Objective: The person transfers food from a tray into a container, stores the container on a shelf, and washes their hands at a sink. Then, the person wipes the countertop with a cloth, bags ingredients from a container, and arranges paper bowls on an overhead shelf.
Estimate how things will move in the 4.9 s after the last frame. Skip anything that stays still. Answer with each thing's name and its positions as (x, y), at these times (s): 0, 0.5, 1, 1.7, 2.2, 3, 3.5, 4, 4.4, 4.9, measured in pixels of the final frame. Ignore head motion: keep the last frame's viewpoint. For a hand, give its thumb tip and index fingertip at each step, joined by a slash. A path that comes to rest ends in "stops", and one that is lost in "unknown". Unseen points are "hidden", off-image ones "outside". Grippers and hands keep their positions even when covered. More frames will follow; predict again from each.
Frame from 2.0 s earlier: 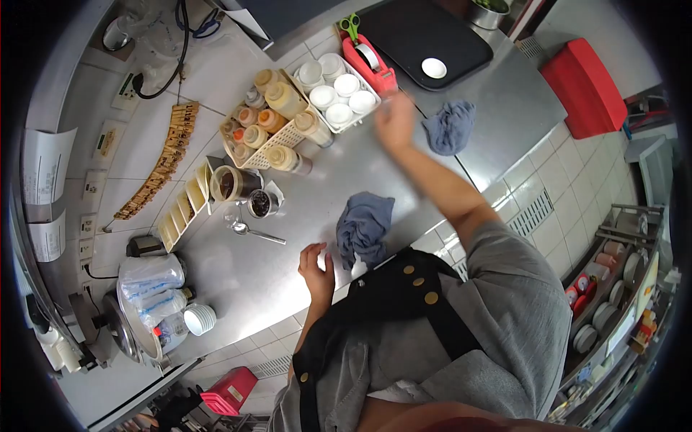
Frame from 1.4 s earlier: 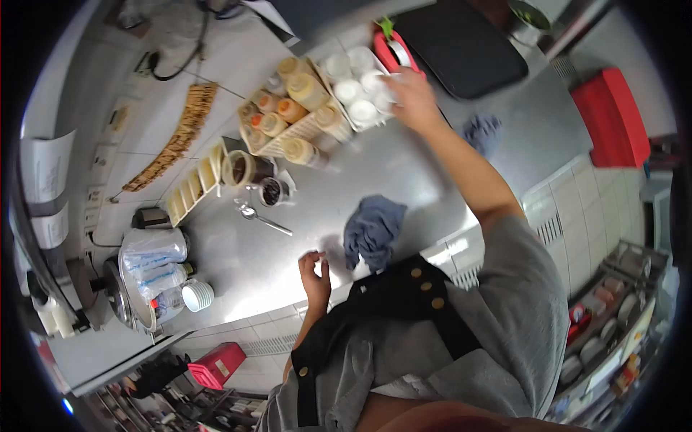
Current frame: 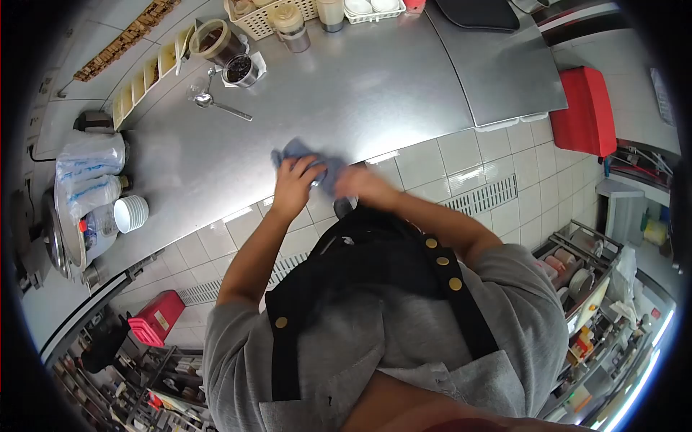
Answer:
dark blue-gray cloth: (299, 162) (262, 209) (312, 180) (376, 83) (378, 81) (350, 120) (197, 173) stops
light blue cloth: (336, 176) (307, 105) (560, 104) (535, 38) (570, 109) (375, 86) (376, 51) stops
stack of white bowls: (131, 213) (131, 213) (131, 213) (131, 213) (131, 213) (131, 213) (131, 213) (130, 212) (145, 202) (127, 179)
left hand: (304, 178)/(322, 163) (259, 212)/(256, 194) (302, 182)/(292, 162) (376, 89)/(357, 81) (371, 89)/(353, 82) (357, 131)/(356, 112) (198, 158)/(179, 155) (128, 217)/(134, 216) (141, 208)/(146, 203) (120, 181)/(132, 176)
right hand: (357, 190)/(343, 189) (318, 116)/(307, 113) (554, 111)/(553, 104) (533, 46)/(532, 36) (568, 104)/(572, 101) (406, 102)/(384, 97) (330, 90)/(334, 62) (331, 90)/(336, 63) (304, 106)/(304, 79) (349, 91)/(352, 67)

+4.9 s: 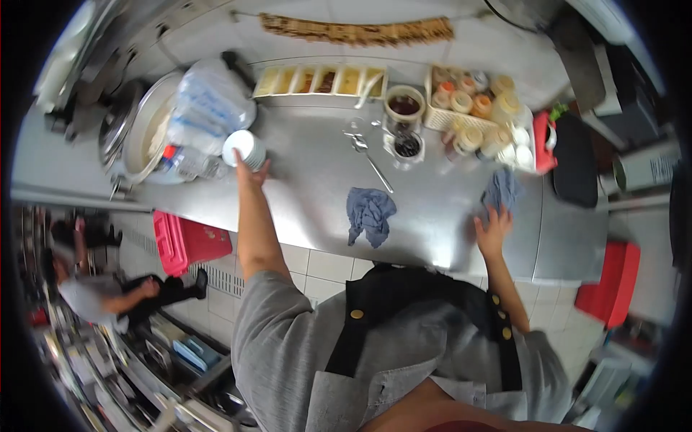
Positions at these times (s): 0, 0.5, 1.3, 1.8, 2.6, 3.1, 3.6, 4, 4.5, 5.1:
white paper order ticket: hidden hidden hidden (599, 14) hidden (545, 319) (456, 425) (447, 430) outside outside
left hand: (238, 149)/(247, 151) (374, 197)/(361, 181) (570, 95)/outside (617, 64)/(575, 10) (639, 110)/(640, 101) (533, 316)/(543, 306) (454, 409)/(462, 412) (448, 413)/(449, 416) outside outside
right hand: (477, 220)/(489, 205) (510, 225)/(521, 212) (516, 235)/(529, 220) (534, 248)/(545, 236) (533, 277)/(537, 261) (506, 370)/(511, 363) (452, 421)/(464, 423) (443, 428)/(453, 431) outside outside

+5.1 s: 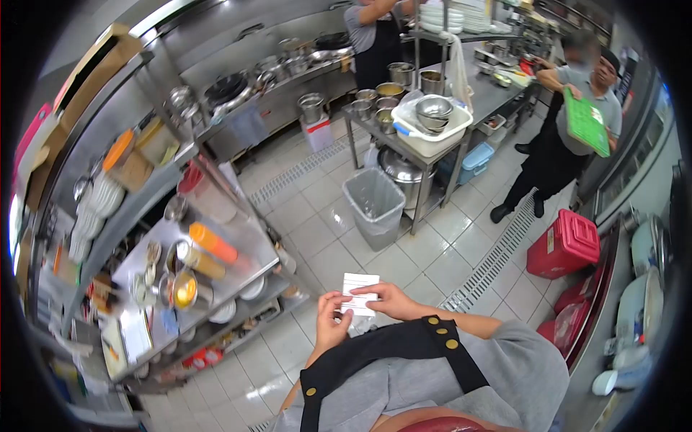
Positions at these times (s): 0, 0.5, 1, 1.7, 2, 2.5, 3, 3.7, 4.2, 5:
white paper order ticket: (360, 294) (377, 252) (425, 344) outside outside outside outside outside hidden hidden
left hand: (350, 312)/(349, 300) (320, 241)/(325, 239) (373, 305)/(379, 307) outside outside outside outside outside outside unknown
right hand: (369, 307)/(353, 293) (376, 268)/(379, 242) (410, 357)/(435, 337) outside outside outside outside outside unknown

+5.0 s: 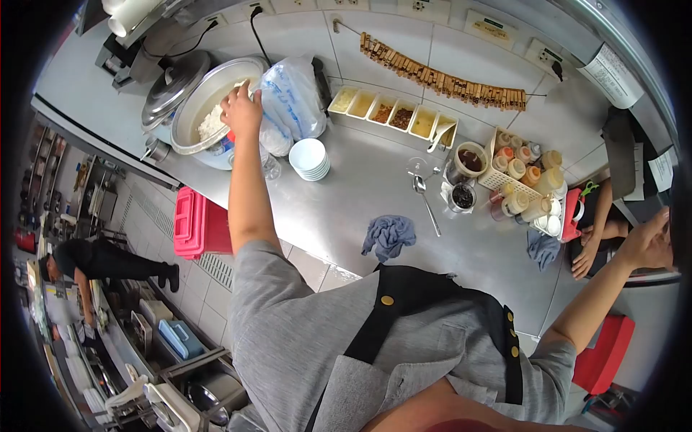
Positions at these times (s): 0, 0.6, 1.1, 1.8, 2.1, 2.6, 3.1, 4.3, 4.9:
dark blue-gray cloth: (389, 235) (389, 235) (389, 235) (389, 235) (389, 235) (389, 235) (389, 235) (389, 222) (376, 215)
light blue cloth: (543, 247) (543, 247) (543, 247) (543, 247) (543, 247) (543, 247) (543, 247) (543, 247) (517, 267)
clear plastic bag: hidden (277, 82) (277, 77) (514, 225) (574, 240) (576, 238) (582, 249) hidden hidden
clear plastic bag: hidden hidden hidden (299, 94) (276, 70) (407, 98) (586, 209) hidden hidden
left hand: (259, 96)/(246, 83) (259, 68)/(255, 64) (231, 32)/(230, 35) (303, 59)/(299, 31) (249, 54)/(249, 46) (476, 176)/(475, 163) (507, 281)/(516, 275) (391, 229)/(390, 206) (431, 240)/(428, 220)

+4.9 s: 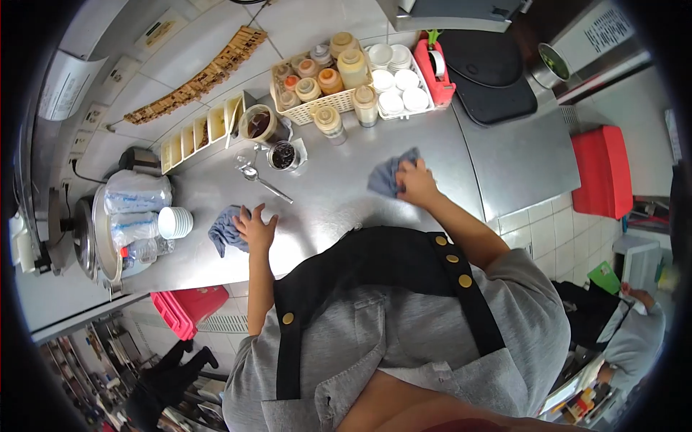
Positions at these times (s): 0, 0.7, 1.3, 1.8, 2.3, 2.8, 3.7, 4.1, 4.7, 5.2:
small clear plastic bag: hidden hidden hidden hidden (122, 235) (115, 233) (267, 158) (362, 157) (334, 181) (331, 182)
rectangular white container of chili: (201, 133) (201, 133) (201, 133) (189, 134) (216, 191) (213, 191) (213, 191) (220, 185) (312, 227) (322, 226)
left hand: (276, 218)/(261, 204) (248, 164)/(233, 157) (201, 156)/(192, 149) (185, 150)/(184, 147) (220, 206)/(214, 201) (106, 242)/(107, 247) (198, 183)/(225, 165) (239, 194)/(210, 195) (306, 250)/(290, 207) (317, 250)/(309, 209)
right hand: (401, 188)/(404, 181) (385, 205)/(384, 186) (387, 207)/(388, 184) (383, 204)/(387, 184) (382, 206)/(386, 182) (384, 204)/(388, 182) (302, 181)/(300, 174) (367, 196)/(363, 189) (336, 194)/(335, 190) (340, 218)/(331, 210)

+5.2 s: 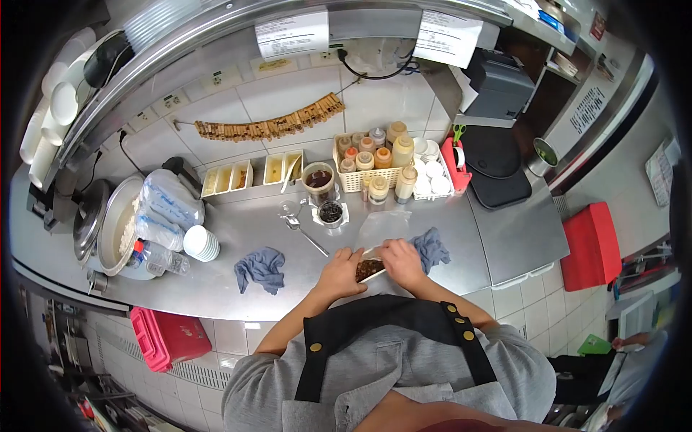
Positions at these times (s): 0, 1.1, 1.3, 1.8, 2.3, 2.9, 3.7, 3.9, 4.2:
small clear plastic bag: (381, 232) (378, 239) (355, 229) (246, 208) stops
rectangular white container of chili: (370, 266) (365, 262) (343, 252) (245, 233) (247, 226) stops
left hand: (362, 286)/(361, 249) (361, 282)/(349, 258) (341, 275)/(324, 253) (251, 248)/(230, 238) (255, 288)/(248, 287) (193, 348)/(180, 341) (34, 223)/(30, 217) unknown
right hand: (387, 260)/(382, 251) (384, 269)/(386, 265) (375, 292)/(374, 287) (361, 289)/(361, 282) (358, 306)/(357, 301) (238, 333)/(236, 326) unknown

